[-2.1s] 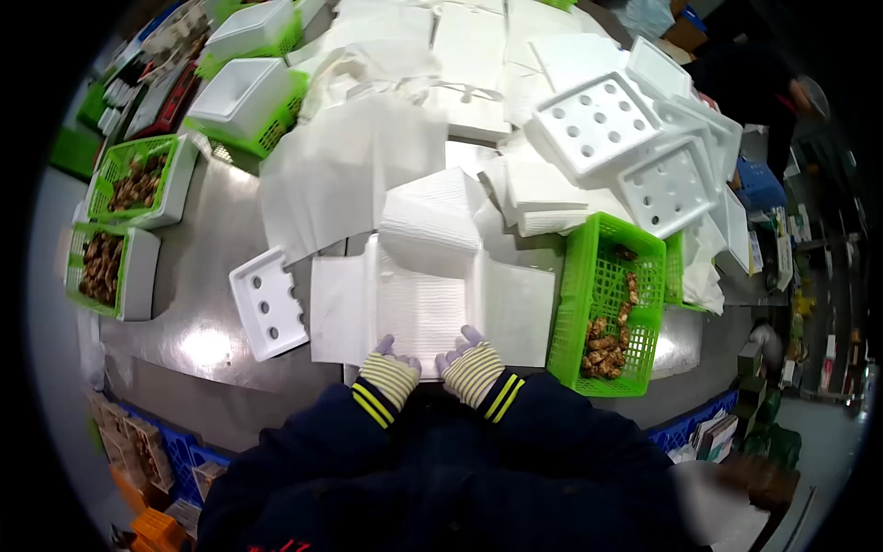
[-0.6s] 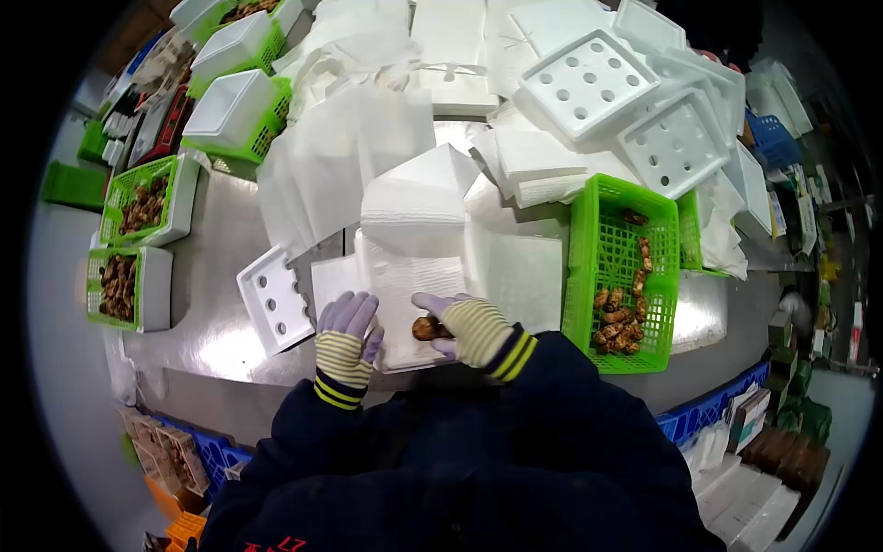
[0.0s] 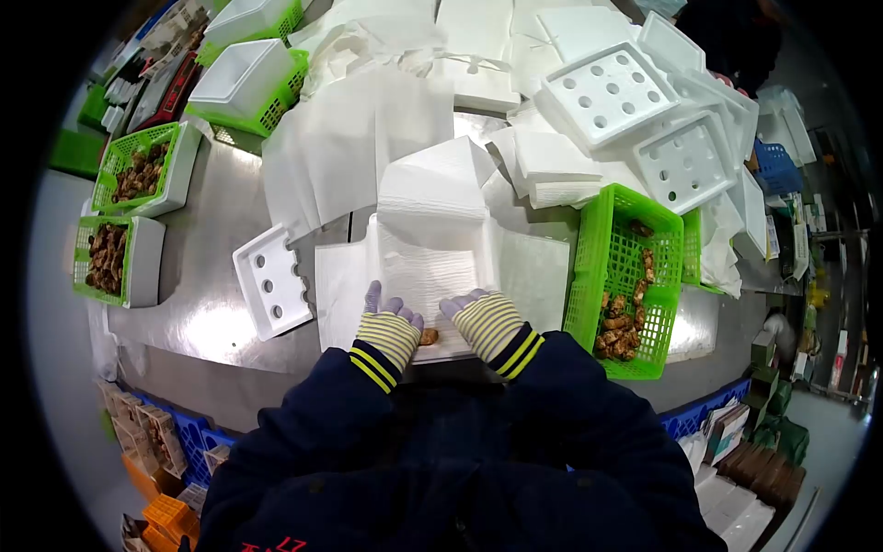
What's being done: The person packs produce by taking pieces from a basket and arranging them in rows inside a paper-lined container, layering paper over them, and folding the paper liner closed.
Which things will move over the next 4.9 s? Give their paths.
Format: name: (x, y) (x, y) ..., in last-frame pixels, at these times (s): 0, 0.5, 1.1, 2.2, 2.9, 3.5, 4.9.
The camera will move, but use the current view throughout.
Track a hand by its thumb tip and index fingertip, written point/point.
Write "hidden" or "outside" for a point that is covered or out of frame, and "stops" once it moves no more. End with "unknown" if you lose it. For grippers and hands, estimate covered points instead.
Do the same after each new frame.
brown mushroom: hidden hidden hidden hidden (612, 286) (480, 302) (446, 335)
left hand: (411, 334)/(410, 324) (416, 331)/(418, 315) (410, 305)/(409, 298) (422, 334)/(426, 319) (417, 337)/(427, 322) (425, 333)/(428, 324) (414, 330)/(411, 314)
right hand: (459, 318)/(451, 308) (447, 313)/(448, 307) (447, 313)/(443, 301) (549, 255)/(546, 236) (600, 293)/(622, 286) (495, 308)/(484, 297) (453, 330)/(455, 321)

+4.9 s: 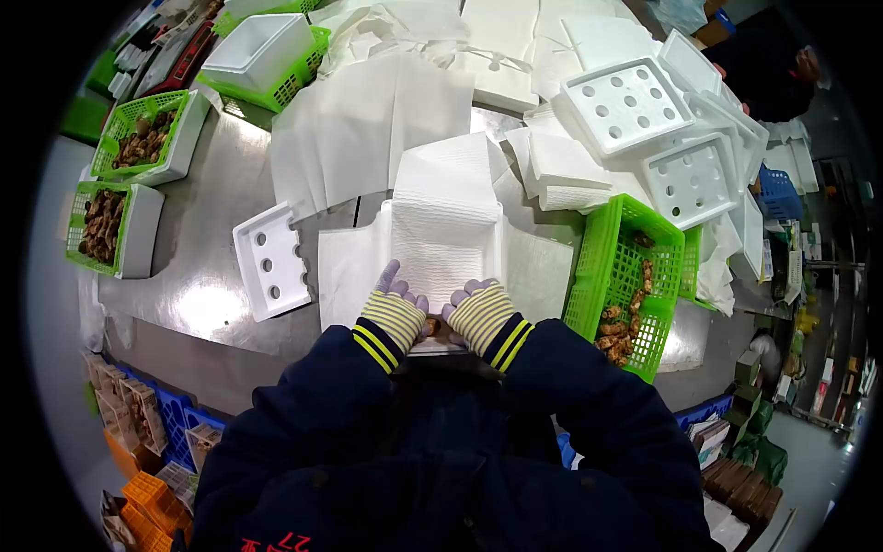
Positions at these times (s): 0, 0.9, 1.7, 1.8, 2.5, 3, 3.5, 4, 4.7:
brown mushroom: hidden hidden hidden hidden hidden hidden (642, 291) (419, 308) (422, 307)
left hand: (416, 322)/(414, 305) (417, 331)/(411, 319) (428, 316)/(438, 296) (440, 314)/(454, 296) (470, 310)/(468, 295) (460, 315)/(468, 302) (378, 282)/(381, 255) (408, 305)/(422, 280) (419, 304)/(423, 296)
right hand: (456, 324)/(458, 315) (459, 321)/(461, 312) (604, 322)/(620, 303) (598, 310)/(609, 300) (576, 287)/(575, 274) (618, 334)/(625, 317) (646, 287)/(646, 276) (454, 303)/(445, 293) (463, 291)/(461, 283)

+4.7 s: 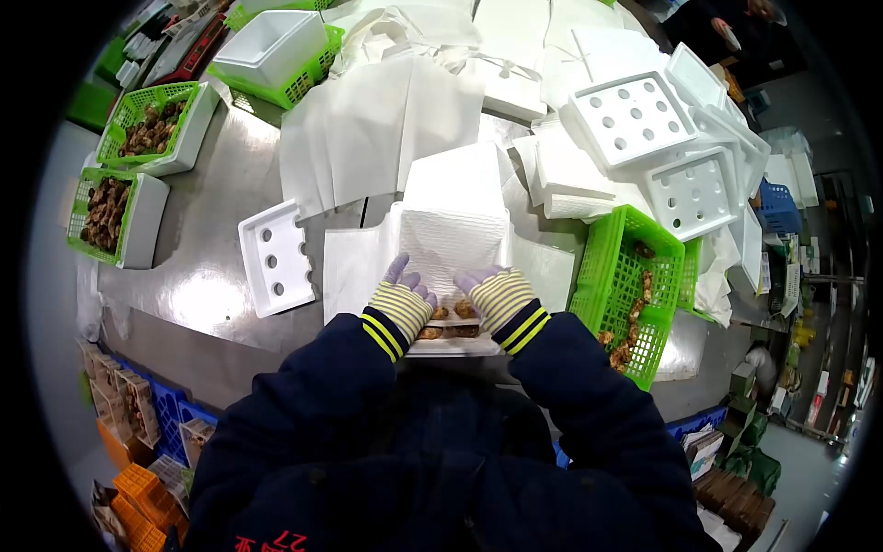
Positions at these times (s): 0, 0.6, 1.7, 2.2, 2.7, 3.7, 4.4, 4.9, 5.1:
brown mushroom: hidden hidden (544, 279) (439, 285) (460, 307) (461, 316) stops
left hand: (424, 306)/(428, 298) (432, 304)/(430, 297) (449, 323)/(446, 313) (434, 303)/(446, 268) (420, 279)/(427, 265) (422, 300)/(413, 302) (422, 317)/(429, 292) (417, 319)/(435, 286) (417, 306)/(439, 276)
right hand: (469, 294)/(466, 287) (467, 295)/(466, 291) (534, 291)/(542, 259) (437, 299)/(434, 277) (467, 278)/(472, 274) (466, 302)/(468, 293) (464, 296)/(461, 284) (552, 319)/(551, 297) (616, 340)/(622, 324)

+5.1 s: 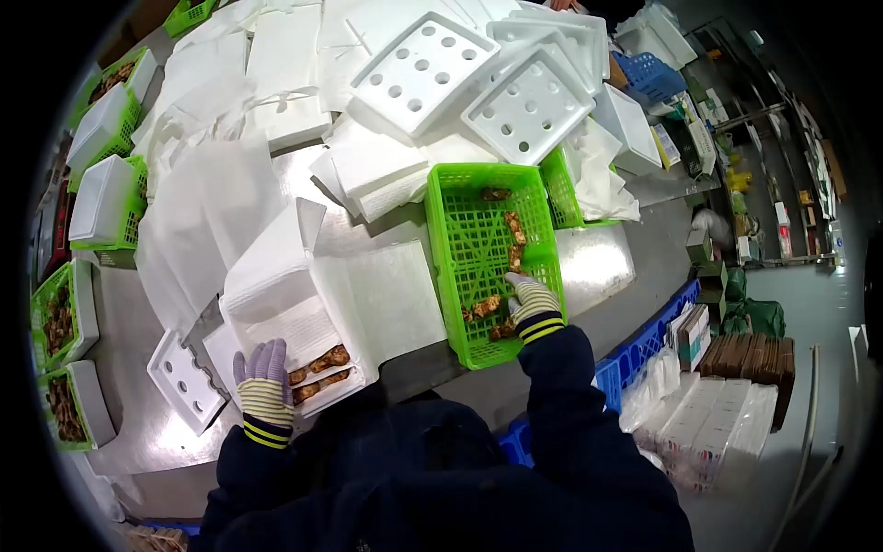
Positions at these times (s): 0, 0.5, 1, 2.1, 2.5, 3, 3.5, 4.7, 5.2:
white embossed paper liner sheet: (281, 297) (278, 316) (278, 316) (278, 316) (282, 312) (290, 309) (285, 299) (280, 301) (276, 309)
brown mushroom: hidden (362, 321) (291, 357) stops
left hand: (280, 376)/(279, 343) (238, 367)/(228, 340) (282, 381)/(278, 354) (285, 370)/(283, 348) (285, 371)/(283, 349) (285, 370)/(282, 350) (271, 324)/(269, 323) (276, 360)/(270, 335) (251, 366)/(241, 342)
right hand: (506, 299)/(507, 280) (370, 341)/(358, 312) (338, 330)/(313, 321) (311, 360)/(295, 341) (328, 335)/(330, 331) (337, 330)/(336, 318) (305, 309)/(310, 303) (486, 270)/(495, 253) (430, 282)/(430, 253)

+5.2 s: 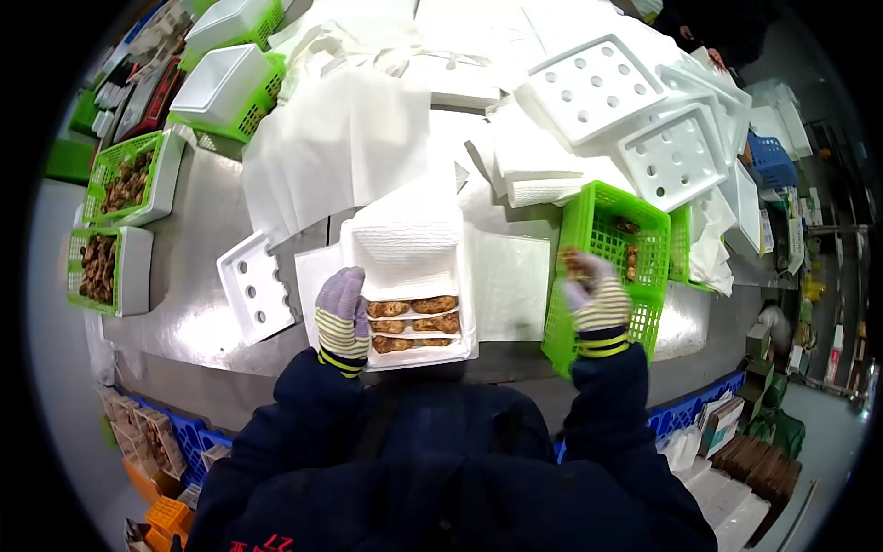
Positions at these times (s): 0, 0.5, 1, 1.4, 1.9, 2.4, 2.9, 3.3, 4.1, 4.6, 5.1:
brown mushroom: (577, 266) (404, 281) (396, 285) stops
brown mushroom: hidden hidden (629, 252) (614, 232) (427, 284) stops
brown mushroom: hidden hidden hidden hidden hidden hidden hidden hidden (616, 314) (373, 258) (394, 266)
left hand: (358, 300)/(361, 273) (380, 306)/(390, 279) (378, 295)/(391, 269) (378, 294)/(388, 268) (383, 295)/(389, 275) (386, 263)/(389, 246) (389, 264)/(387, 260) (383, 287)/(386, 275) (361, 289)/(371, 257) (349, 270)/(351, 243) (379, 279)/(388, 260)
right hand: (563, 285)/(572, 259) (431, 297)/(414, 279) (629, 254)/(635, 252) (608, 240)/(618, 217) (444, 286)/(437, 256) (431, 251)/(429, 243) (429, 255)/(433, 252) (436, 283)/(437, 270) (609, 318)/(623, 306) (386, 268)/(389, 247) (608, 273)/(606, 252)

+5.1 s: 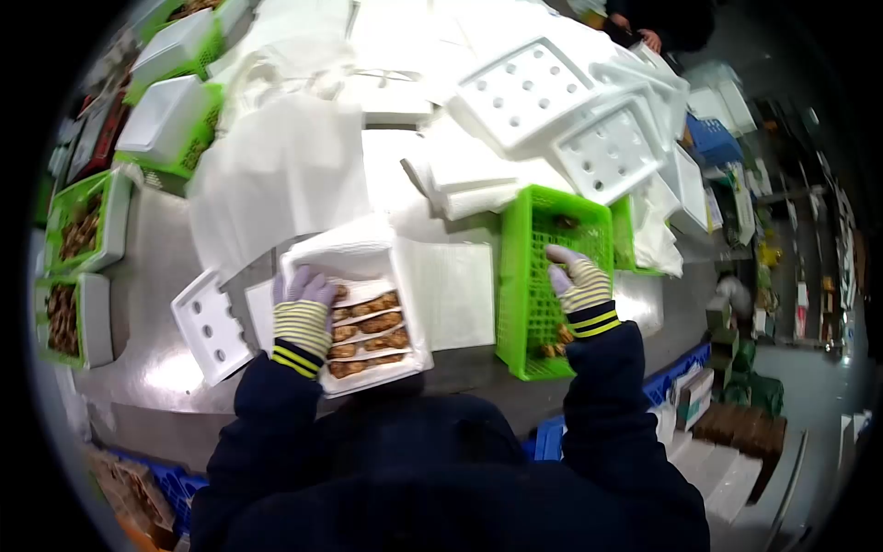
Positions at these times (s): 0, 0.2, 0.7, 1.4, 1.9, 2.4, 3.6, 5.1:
white embossed paper liner sheet: (352, 275) (352, 275) (352, 275) (352, 275) (343, 268) (342, 261) (358, 249) (337, 243)
brown mushroom: (338, 293) (346, 293) (336, 294) (330, 297) (321, 300) (321, 300) (321, 300) hidden
brown mushroom: hidden (569, 324) (542, 307) (424, 246) (361, 283) (373, 281) (373, 281) hidden
left hand: (326, 307)/(332, 287) (332, 309)/(342, 283) (327, 304)/(334, 274) (327, 309)/(329, 285) (328, 312)/(332, 283) (309, 259)/(292, 246) (315, 290)/(310, 279) (332, 296)/(336, 275)
right hand: (550, 273)/(547, 253) (562, 330)/(562, 313) (536, 315)/(536, 303) (422, 263)/(428, 238) (375, 283)/(363, 268) (376, 239)/(392, 214) (377, 270)/(402, 239) (366, 287)/(366, 280)

